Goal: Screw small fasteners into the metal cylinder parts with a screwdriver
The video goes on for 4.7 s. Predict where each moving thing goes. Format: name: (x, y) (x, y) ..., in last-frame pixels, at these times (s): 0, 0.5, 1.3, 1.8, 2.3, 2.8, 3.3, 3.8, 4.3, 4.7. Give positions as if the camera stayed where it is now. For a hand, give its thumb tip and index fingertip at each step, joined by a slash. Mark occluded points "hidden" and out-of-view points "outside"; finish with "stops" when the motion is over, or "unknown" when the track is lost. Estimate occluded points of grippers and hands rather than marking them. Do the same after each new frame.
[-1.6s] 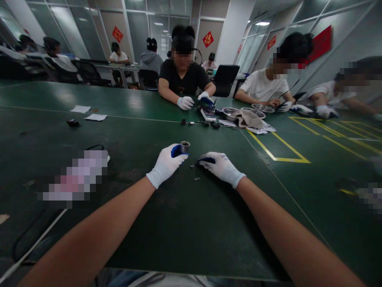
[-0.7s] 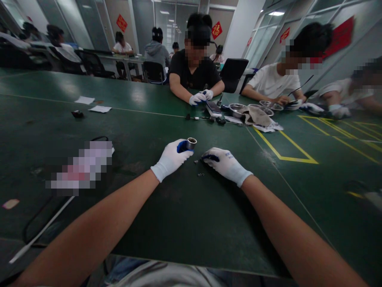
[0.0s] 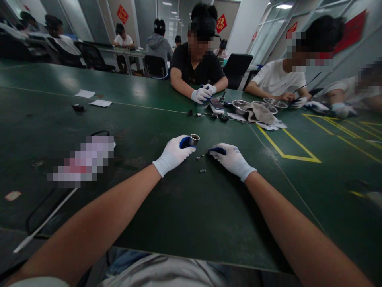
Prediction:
metal cylinder housing: (194, 140) (194, 140) (193, 140) (193, 140) (192, 141) (201, 148) (227, 146) (216, 151) (212, 157) (210, 158)
small metal fastener: (198, 158) (198, 158) (198, 158) (198, 158) (198, 158) (198, 154) (198, 148) (198, 143) (208, 153) hidden
left hand: (195, 149)/(195, 141) (194, 149)/(195, 141) (194, 149)/(194, 142) (194, 149)/(194, 142) (194, 148)/(193, 141) (200, 155)/(201, 145) (196, 159)/(197, 156) (197, 146)/(198, 142) (205, 156)/(206, 152) (209, 160)/(206, 159)
right hand: (211, 154)/(207, 152) (208, 155)/(205, 154) (204, 156)/(202, 155) (281, 155)/(279, 159) unknown

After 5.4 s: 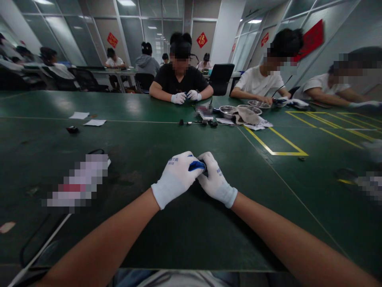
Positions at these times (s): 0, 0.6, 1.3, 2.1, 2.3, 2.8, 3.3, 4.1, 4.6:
left hand: (201, 168)/(199, 168) (200, 171)/(202, 174) (200, 171)/(203, 174) (203, 170)/(203, 172) (203, 170)/(204, 175) (203, 169)/(204, 174) (189, 158)/(192, 156) (191, 158)/(194, 154) (201, 165)/(203, 164)
right hand: (197, 171)/(196, 167) (195, 172)/(197, 171) (196, 176)/(193, 166) (196, 173)/(195, 149) (195, 174)/(194, 150) (196, 174)/(194, 150) (199, 171)/(199, 157) (199, 163)/(199, 157) (197, 167)/(198, 164)

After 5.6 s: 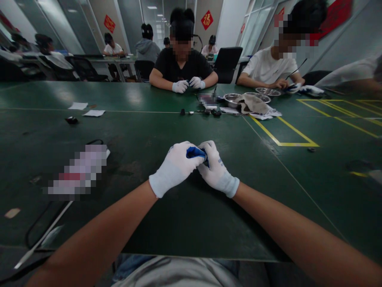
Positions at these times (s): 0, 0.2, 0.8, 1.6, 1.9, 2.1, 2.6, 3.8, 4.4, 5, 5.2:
left hand: (202, 158)/(201, 157) (201, 157)/(201, 155) (200, 157)/(201, 154) (203, 157)/(203, 156) (202, 157)/(203, 156) (203, 158)/(202, 155) (191, 149)/(189, 132) (200, 157)/(206, 152) (203, 159)/(205, 160) (199, 156)/(199, 151) (199, 156)/(200, 147)
right hand: (198, 161)/(196, 154) (198, 161)/(195, 153) (198, 160)/(195, 151) (201, 161)/(197, 151) (200, 162)/(196, 152) (199, 161)/(195, 152) (203, 155)/(201, 149) (200, 160)/(202, 154) (197, 161)/(199, 156) (198, 160)/(197, 155) (198, 158)/(199, 150)

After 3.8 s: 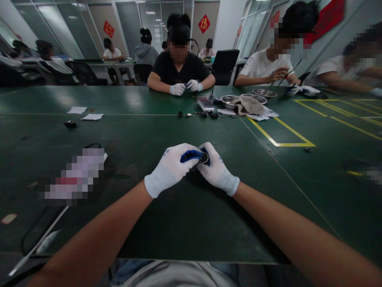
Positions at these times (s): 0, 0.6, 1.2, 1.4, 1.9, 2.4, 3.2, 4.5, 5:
left hand: (198, 159)/(203, 153) (201, 160)/(202, 162) (196, 158)/(197, 153) (196, 158)/(198, 149) (202, 163)/(205, 154) stops
right hand: (198, 161)/(199, 156) (195, 163)/(197, 158) (196, 162)/(195, 157) (196, 160)/(196, 152) (195, 159)/(194, 142) (197, 157)/(193, 150) (199, 159)/(197, 151) (197, 157)/(200, 152) (200, 158)/(197, 151)

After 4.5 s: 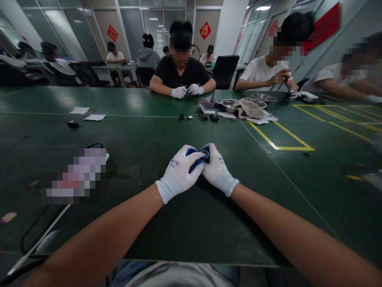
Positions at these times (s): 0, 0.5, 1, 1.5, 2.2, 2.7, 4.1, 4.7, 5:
metal cylinder housing: (205, 155) (205, 154) (207, 156) (200, 153) (191, 152) (191, 152) (183, 134) (184, 117) (184, 117)
metal cylinder housing: hidden hidden hidden hidden hidden hidden (268, 142) (210, 147) (210, 147)
left hand: (202, 163)/(206, 156) (202, 163)/(205, 156) (203, 164)/(207, 157) (199, 162)/(198, 149) (195, 157)/(192, 141) (195, 156)/(191, 144) (182, 142)/(182, 128) (200, 157)/(201, 146) (199, 155)/(202, 148)
right hand: (198, 159)/(201, 154) (201, 160)/(198, 153) (198, 159)/(200, 157) (194, 165)/(202, 137) (195, 166)/(190, 150) (195, 165)/(192, 151) (255, 139)/(266, 140) (203, 140)/(209, 145) (204, 140)/(207, 144)

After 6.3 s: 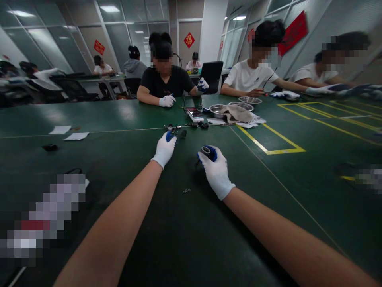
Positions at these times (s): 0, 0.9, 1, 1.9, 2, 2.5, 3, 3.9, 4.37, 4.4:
metal cylinder housing: (207, 151) (203, 156) (203, 157) (193, 180) (194, 180) (191, 183) (192, 175) stops
small metal fastener: (187, 191) (183, 176) (183, 175) hidden hidden hidden hidden hidden hidden hidden
left hand: (176, 137)/(175, 132) (184, 184)/(185, 181) (181, 178)/(184, 174) (189, 182)/(192, 185) (190, 181)/(191, 186) (187, 185)/(189, 187) (184, 175)/(184, 170) (187, 179)/(191, 175) (189, 181)/(192, 178) (189, 182)/(193, 180)
right hand: (198, 151)/(202, 148) (196, 157)/(197, 155) (197, 160)/(197, 156) (184, 182)/(185, 182) (184, 182)/(185, 183) (185, 187)/(185, 188) (190, 180)/(188, 178) (191, 181)/(191, 179) stops

